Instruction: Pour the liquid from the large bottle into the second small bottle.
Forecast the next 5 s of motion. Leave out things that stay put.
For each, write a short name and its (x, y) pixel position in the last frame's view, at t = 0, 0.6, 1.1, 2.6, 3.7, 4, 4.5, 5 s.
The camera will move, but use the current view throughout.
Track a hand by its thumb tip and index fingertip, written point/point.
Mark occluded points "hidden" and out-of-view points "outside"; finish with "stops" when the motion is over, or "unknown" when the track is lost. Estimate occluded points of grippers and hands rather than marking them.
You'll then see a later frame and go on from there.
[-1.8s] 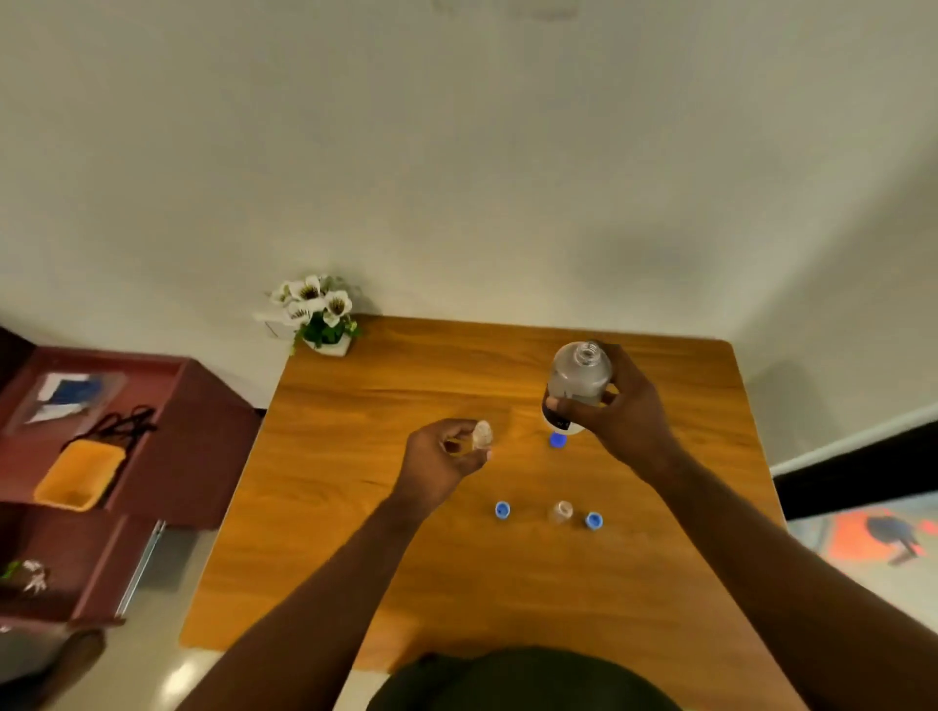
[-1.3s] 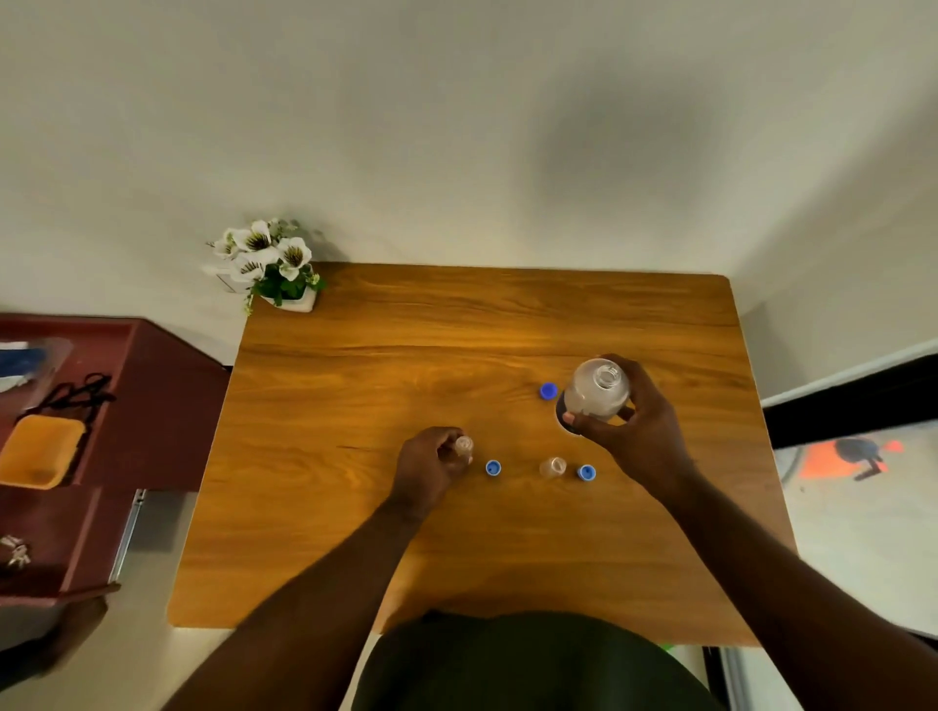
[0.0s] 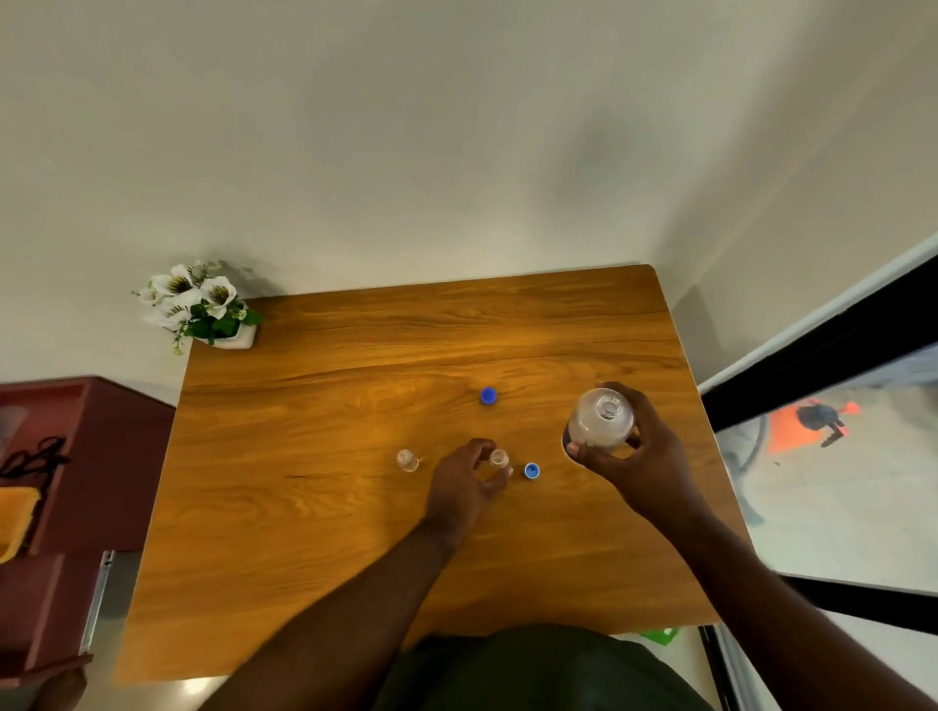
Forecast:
large clear bottle with blue label: (598, 422) (556, 273) outside hidden hidden hidden hidden hidden
small clear bottle: (498, 462) (428, 267) outside outside hidden outside outside outside
left hand: (511, 469)/(498, 446) (444, 282)/(426, 246) outside outside unknown
right hand: (571, 452)/(601, 389) (502, 301)/(554, 193) unknown

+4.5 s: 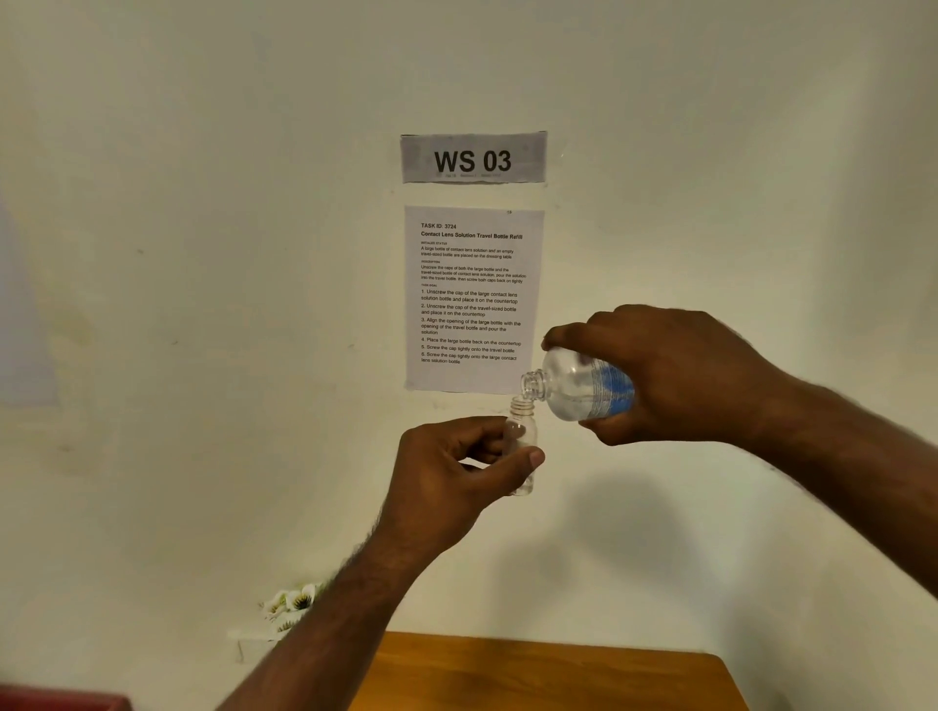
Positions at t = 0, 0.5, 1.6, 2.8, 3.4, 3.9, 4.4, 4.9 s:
large clear bottle with blue label: (591, 386) (591, 384) (596, 381) (594, 383) (596, 384) (597, 386) (600, 453) (628, 680)
small clear bottle: (520, 447) (520, 445) (524, 446) (521, 447) (523, 448) (524, 450) (535, 487) outside
left hand: (529, 454)/(518, 430) (529, 454)/(520, 429) (535, 452)/(522, 428) (533, 452)/(528, 428) (537, 454)/(532, 428) (537, 454)/(534, 432) (547, 499)/(542, 470) outside/(550, 708)
right hand: (586, 426)/(552, 336) (587, 423)/(552, 334) (594, 421)/(553, 332) (591, 424)/(551, 335) (592, 423)/(553, 334) (592, 427)/(553, 337) (576, 502)/(571, 413) (598, 692)/(614, 606)

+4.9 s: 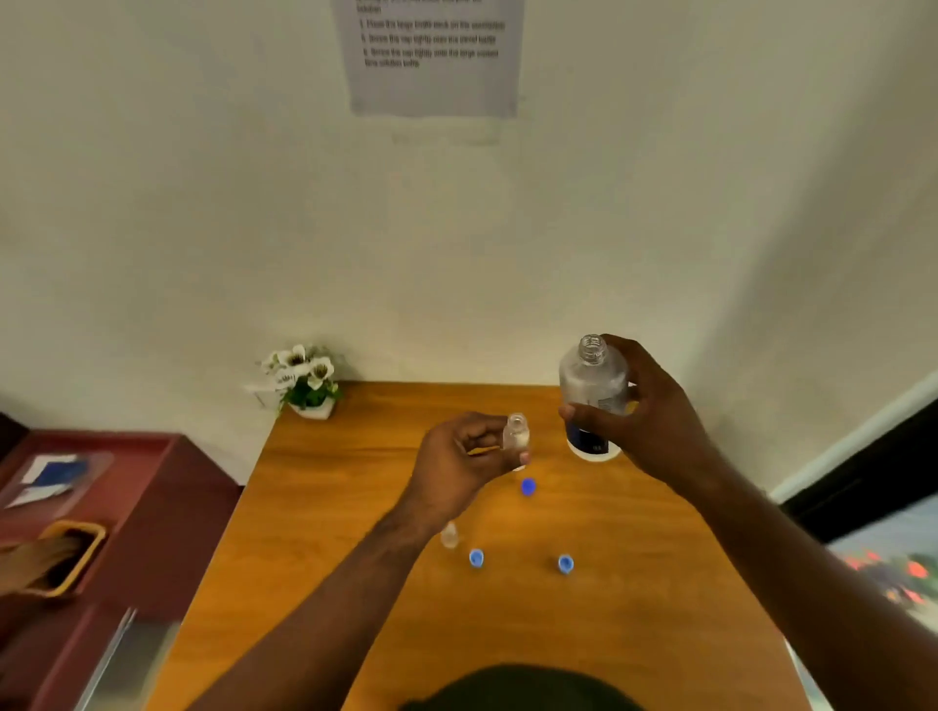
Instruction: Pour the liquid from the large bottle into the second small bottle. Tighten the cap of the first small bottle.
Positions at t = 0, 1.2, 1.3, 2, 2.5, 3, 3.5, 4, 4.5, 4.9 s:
large clear bottle with blue label: (594, 400) (561, 493) stops
small clear bottle: (448, 535) (448, 535) (448, 535) (448, 535) (448, 535) (449, 526) (495, 441) (528, 306) (555, 260) (561, 252)
small clear bottle: (514, 440) (521, 548) stops
small light blue cap: (476, 559) (476, 559) (476, 559) (476, 559) (470, 556) (470, 553) (526, 405) (536, 267) (567, 206) (570, 198)
left hand: (526, 454)/(518, 425) (529, 560)/(523, 533) (530, 560)/(523, 532) (464, 573)/(449, 558) (455, 540)/(442, 514) (462, 532)/(456, 513) (506, 453)/(504, 431) (541, 323)/(547, 295) (571, 274)/(574, 256) (576, 265)/(583, 249)
right hand: (563, 411)/(590, 340) (553, 520)/(566, 462) (554, 522)/(572, 459) (505, 594)/(502, 566) (464, 554)/(466, 533) (465, 551)/(470, 546) (522, 417)/(526, 399) (538, 279)/(540, 262) (587, 193)/(589, 158) (574, 183)/(577, 166)

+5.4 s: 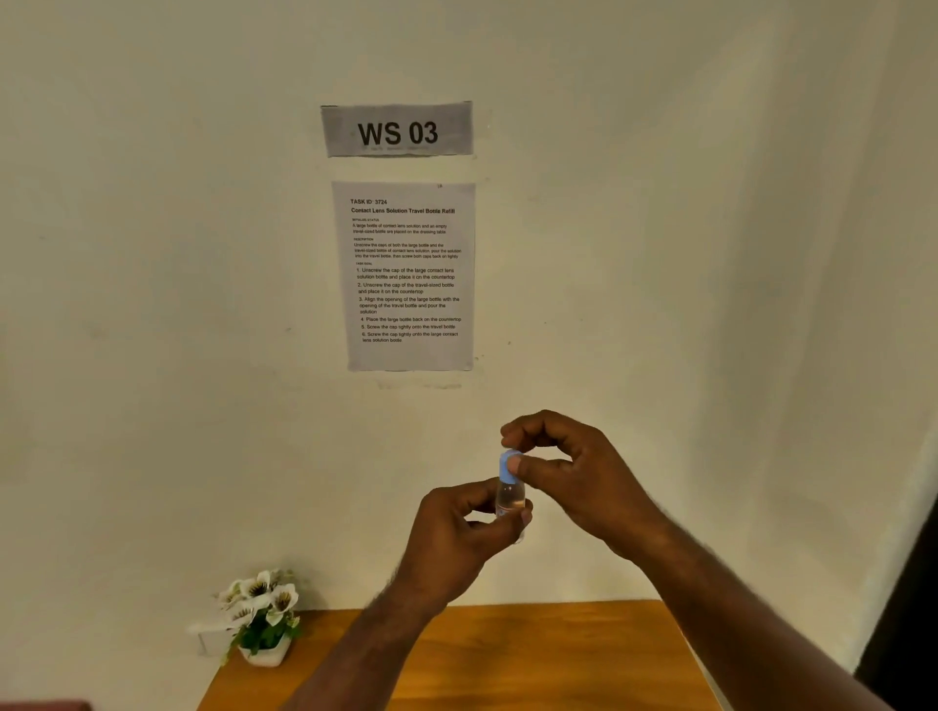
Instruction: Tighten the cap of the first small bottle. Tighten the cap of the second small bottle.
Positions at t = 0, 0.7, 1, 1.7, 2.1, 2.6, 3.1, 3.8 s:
small clear bottle: (510, 500) (519, 513) (510, 513) (489, 527) (458, 680) outside outside outside
small light blue cap: (509, 466) (521, 475) (513, 480) (489, 498) (459, 657) outside outside outside
left hand: (524, 508)/(528, 497) (531, 523)/(535, 506) (524, 524)/(526, 505) (502, 538)/(505, 519) (473, 700)/(459, 675) outside outside outside
right hand: (512, 458)/(510, 445) (510, 482)/(523, 473) (511, 491)/(524, 481) (491, 507)/(525, 495) (515, 623)/(530, 581) outside/(590, 684) outside outside

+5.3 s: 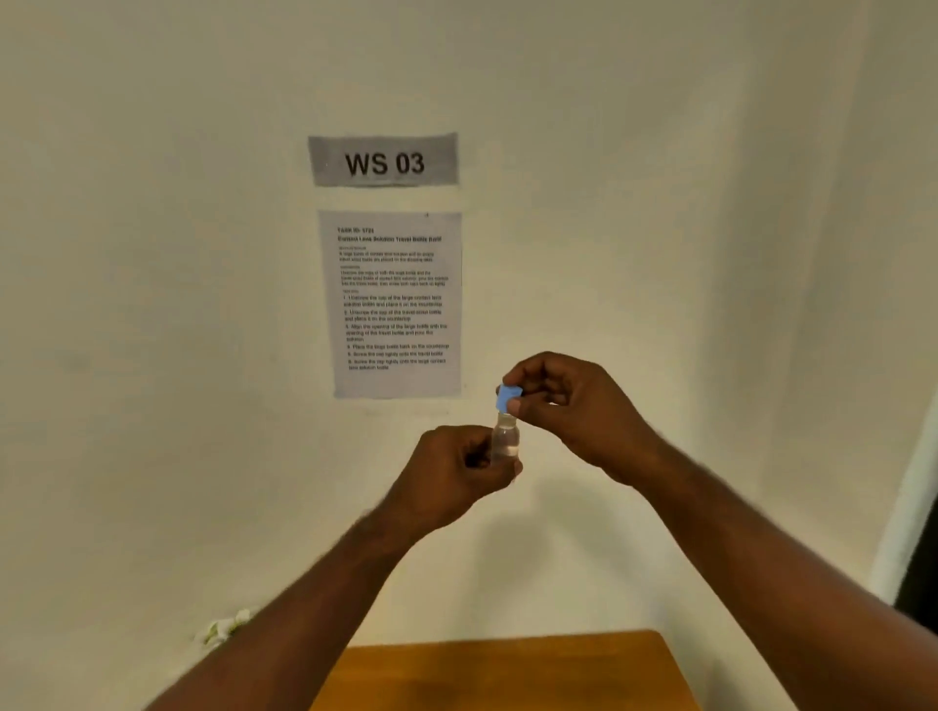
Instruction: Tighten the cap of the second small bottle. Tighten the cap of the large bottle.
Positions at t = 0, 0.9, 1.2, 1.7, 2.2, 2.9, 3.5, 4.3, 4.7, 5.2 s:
small clear bottle: (504, 443) (501, 386) (493, 389) (493, 393) (498, 398) (489, 411) (497, 648) outside stops
small light blue cap: (507, 399) (500, 344) (490, 346) (490, 350) (495, 353) (485, 370) (497, 617) outside outside outside
left hand: (519, 462)/(507, 466) (514, 398)/(507, 399) (507, 401)/(499, 403) (506, 407)/(500, 405) (509, 410)/(501, 410) (502, 423)/(491, 423) (513, 679)/(507, 647) outside outside outside
right hand: (512, 404)/(511, 387) (486, 325)/(496, 324) (476, 341)/(488, 331) (484, 342)/(486, 330) (486, 356)/(494, 342) (481, 377)/(492, 363) (491, 632)/(494, 596) outside outside outside

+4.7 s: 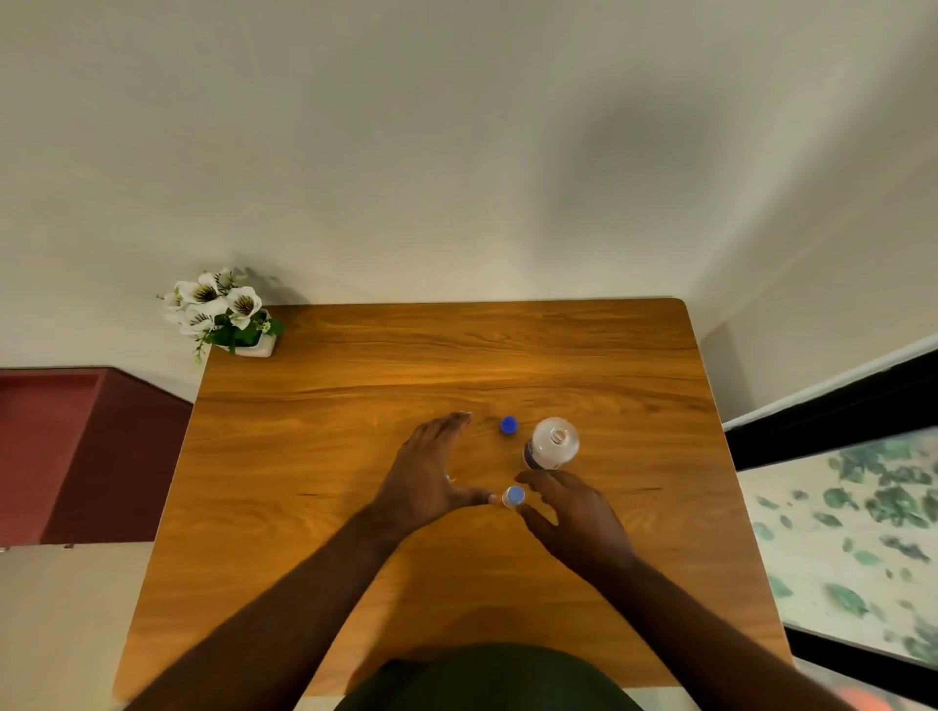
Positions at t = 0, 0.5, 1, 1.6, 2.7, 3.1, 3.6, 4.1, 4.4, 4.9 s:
large clear bottle with blue label: (551, 444) (553, 443) (543, 428) (459, 398) (502, 313) (508, 9) outside (560, 14) (557, 25) (487, 269)
dark blue cap: (507, 425) hidden hidden (501, 421) (525, 198) outside hidden outside outside (493, 170)
left hand: (500, 496)/(469, 410) (567, 480)/(561, 404) (556, 463)/(552, 405) (486, 439)/(470, 372) (552, 310)/(537, 245) outside outside outside outside (546, 281)/(511, 203)
right hand: (521, 506)/(517, 474) (658, 441)/(650, 438) (627, 454)/(629, 445) (502, 434)/(505, 416) (510, 221)/(536, 192) outside unknown

